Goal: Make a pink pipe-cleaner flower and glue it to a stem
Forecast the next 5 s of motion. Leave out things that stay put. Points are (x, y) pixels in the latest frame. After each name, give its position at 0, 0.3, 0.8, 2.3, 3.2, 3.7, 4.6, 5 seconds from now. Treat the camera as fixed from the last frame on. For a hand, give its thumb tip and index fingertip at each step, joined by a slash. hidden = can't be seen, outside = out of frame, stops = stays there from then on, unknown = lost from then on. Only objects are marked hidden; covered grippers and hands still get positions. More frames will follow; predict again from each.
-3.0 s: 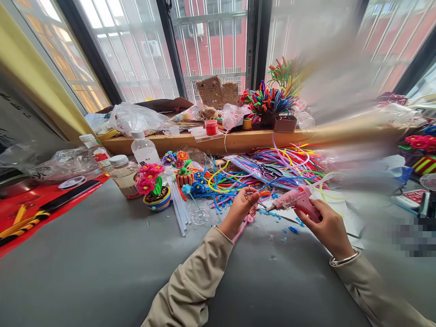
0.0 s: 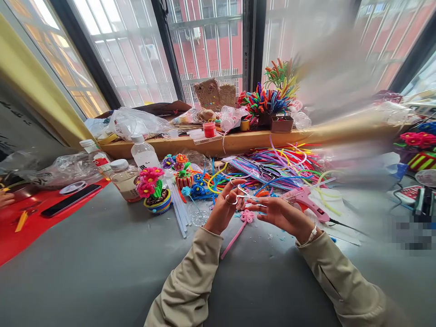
small silver scissors: (246, 198) (247, 198) (246, 199) (239, 187) (253, 192) (268, 184) (240, 235) (240, 235)
pink pipe-cleaner flower: (247, 216) (247, 216) (247, 216) (247, 216) (247, 216) (247, 217) (251, 191) (252, 202)
left hand: (234, 193)/(245, 182) (235, 194)/(247, 183) (235, 194)/(248, 185) (242, 191)/(239, 184) (250, 202)/(259, 189) (247, 221)/(243, 219) (250, 203)/(249, 205) (259, 208)/(256, 213)
right hand: (262, 201)/(255, 200) (260, 202)/(253, 202) (261, 203)/(255, 202) (252, 188)/(249, 191) (263, 193)/(263, 201) (274, 188)/(273, 196) (263, 196)/(258, 199) (257, 199)/(257, 204)

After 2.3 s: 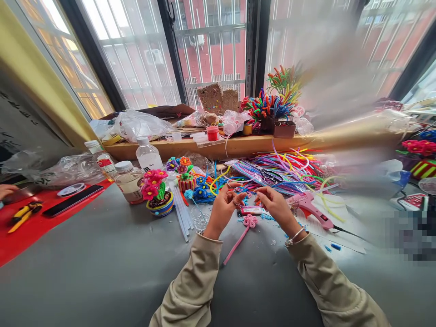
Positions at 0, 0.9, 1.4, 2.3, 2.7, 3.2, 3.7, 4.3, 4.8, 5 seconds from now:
small silver scissors: (245, 192) (258, 198) (271, 190) (235, 238) stops
pink pipe-cleaner flower: (250, 221) (250, 221) (250, 221) (255, 195) (256, 206) (241, 199) (264, 234) (245, 206) (255, 200) (265, 207)
bunch of blue pipe-cleaner scraps: hidden hidden hidden hidden hidden hidden (291, 234) (282, 231) (274, 228) (274, 228)
left hand: (246, 195)/(242, 187) (254, 207)/(263, 193) (249, 225)/(245, 223) (254, 208)/(253, 209) (263, 213)/(259, 218) (242, 204)/(241, 209) (262, 237)/(261, 238) (243, 212)/(244, 220) (252, 205)/(254, 211) (262, 209)/(264, 217)
right hand: (256, 192)/(253, 195) (267, 198)/(266, 206) (278, 192)/(277, 201) (266, 201)/(261, 204) (261, 203)/(260, 208) (272, 202)/(268, 201) (290, 240)/(289, 233) (268, 224)/(264, 227) (283, 215)/(277, 213) (278, 216)/(271, 216)

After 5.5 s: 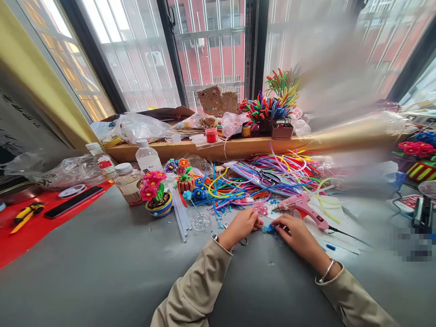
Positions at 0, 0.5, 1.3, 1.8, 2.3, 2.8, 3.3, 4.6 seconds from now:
pink pipe-cleaner flower: (260, 208) (224, 204) (232, 195) (230, 190) (227, 189) (235, 189) (233, 192) (232, 205)
bunch of blue pipe-cleaner scraps: (268, 229) (268, 232) (240, 219) (240, 219) (241, 219) (241, 218) (243, 219) (248, 227)
left hand: (258, 212)/(261, 220) (221, 212)/(223, 212) (229, 199)/(232, 204) (227, 197)/(231, 199) (226, 195)/(229, 197) (232, 195)/(235, 196) (230, 197)/(235, 201) (231, 209)/(235, 216)
right hand: (279, 226)/(273, 225) (276, 235)/(273, 230) (252, 211)/(244, 207) (245, 204)/(239, 199) (246, 205)/(238, 207) (246, 201)/(239, 196) (249, 206)/(239, 205) (282, 226)/(274, 228)

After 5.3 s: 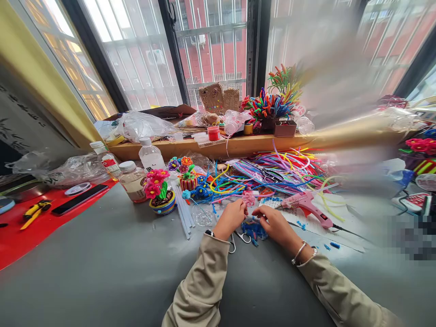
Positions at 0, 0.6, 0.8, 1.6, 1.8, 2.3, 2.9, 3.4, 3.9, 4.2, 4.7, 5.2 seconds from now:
pink pipe-cleaner flower: (248, 198) (250, 206) (242, 200) (246, 203) (242, 201) (250, 199) (256, 204) (248, 197) (247, 202) (249, 206) (248, 205) (243, 198)
bunch of blue pipe-cleaner scraps: (254, 231) (260, 233) (257, 232) (268, 214) (262, 220) (266, 225) (262, 222) (257, 225) (261, 220) (263, 217) (264, 231) (269, 222)
right hand: (261, 217)/(251, 215) (254, 252)/(256, 218) (247, 243)/(249, 221) (260, 212)/(258, 213) (254, 220)/(251, 218) (269, 230)/(262, 223) (263, 222)/(260, 218) (251, 237)/(253, 222) (257, 226)/(255, 229) (263, 219)/(259, 219) (262, 240)/(260, 229) (252, 221)/(249, 224)

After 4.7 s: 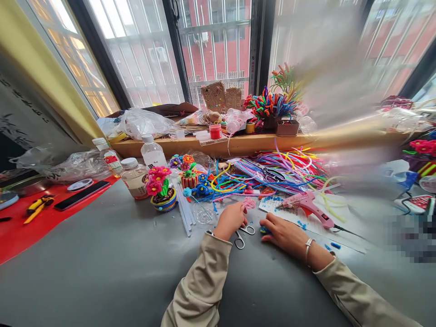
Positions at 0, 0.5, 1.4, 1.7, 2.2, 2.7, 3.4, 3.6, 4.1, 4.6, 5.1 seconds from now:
pink pipe-cleaner flower: (249, 203) (244, 196) (245, 195) (244, 195) (244, 195) (242, 194) (238, 191) (237, 191) (238, 191) (254, 197) (253, 200)
bunch of blue pipe-cleaner scraps: (264, 230) (270, 221) (282, 202) (266, 219) (261, 218) (257, 218) (246, 218) (265, 210) (271, 211) (260, 216) (258, 221)
left hand: (244, 208)/(248, 214) (239, 201)/(244, 207) (240, 200)/(244, 206) (239, 200)/(243, 206) (239, 201)/(243, 206) (237, 199)/(242, 205) (234, 197)/(239, 202) (234, 196)/(239, 202) (234, 196)/(239, 202) (245, 204)/(247, 204) (243, 206)/(247, 205)
right hand: (263, 238)/(261, 228) (253, 220)/(250, 223) (283, 193)/(282, 201) (257, 217)/(265, 219) (255, 221)/(259, 222) (256, 221)/(256, 222) (247, 219)/(246, 221) (261, 202)/(259, 206) (269, 202)/(262, 204) (256, 220)/(257, 220) (254, 225)/(254, 226)

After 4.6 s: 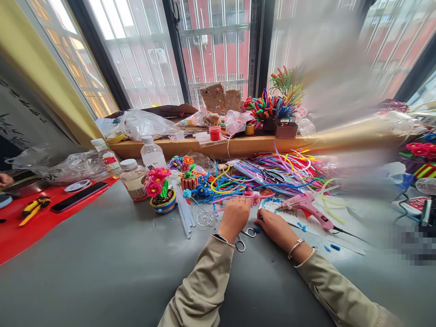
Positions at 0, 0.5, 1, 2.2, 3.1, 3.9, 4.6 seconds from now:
pink pipe-cleaner flower: (254, 199) (253, 201) (253, 201) (252, 200) (249, 195) stops
bunch of blue pipe-cleaner scraps: (260, 218) (258, 222) (255, 227) (264, 222) (271, 216) (271, 218) (265, 212)
right hand: (256, 221)/(257, 222) (254, 227)/(254, 228) (257, 229)/(253, 227) (259, 211)/(259, 218) (264, 207)/(265, 217) (272, 227)/(268, 207) (271, 223)/(265, 201)

